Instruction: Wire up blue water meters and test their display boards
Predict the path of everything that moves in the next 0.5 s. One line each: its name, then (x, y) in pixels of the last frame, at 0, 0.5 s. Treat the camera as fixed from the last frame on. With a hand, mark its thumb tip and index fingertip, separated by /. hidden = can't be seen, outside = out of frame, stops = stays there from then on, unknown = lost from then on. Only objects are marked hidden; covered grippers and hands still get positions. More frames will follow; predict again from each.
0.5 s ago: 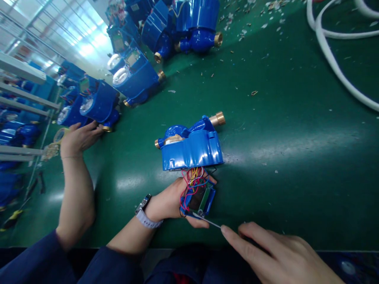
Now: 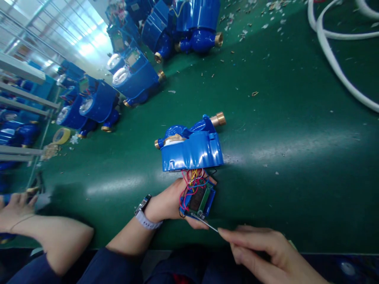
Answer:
right hand: (244, 240)/(215, 230) (231, 240)/(212, 234)

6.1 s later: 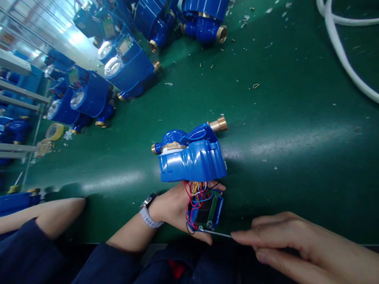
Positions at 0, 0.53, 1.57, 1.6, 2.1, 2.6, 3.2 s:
screwdriver with green handle: (232, 237) (236, 242) (232, 240) (231, 240) (229, 242) (228, 243) (233, 250)
left hand: (209, 251)/(222, 190) (209, 250)/(223, 193) (209, 250)/(222, 193) (209, 249)/(222, 193) (210, 249)/(221, 194) (211, 253)/(222, 192) (164, 200)/(215, 183)
right hand: (258, 256)/(234, 236) (264, 263)/(241, 240) (258, 254)/(232, 242) (257, 256)/(232, 242) (255, 255)/(223, 246) (247, 259)/(221, 246) (249, 266)/(228, 243)

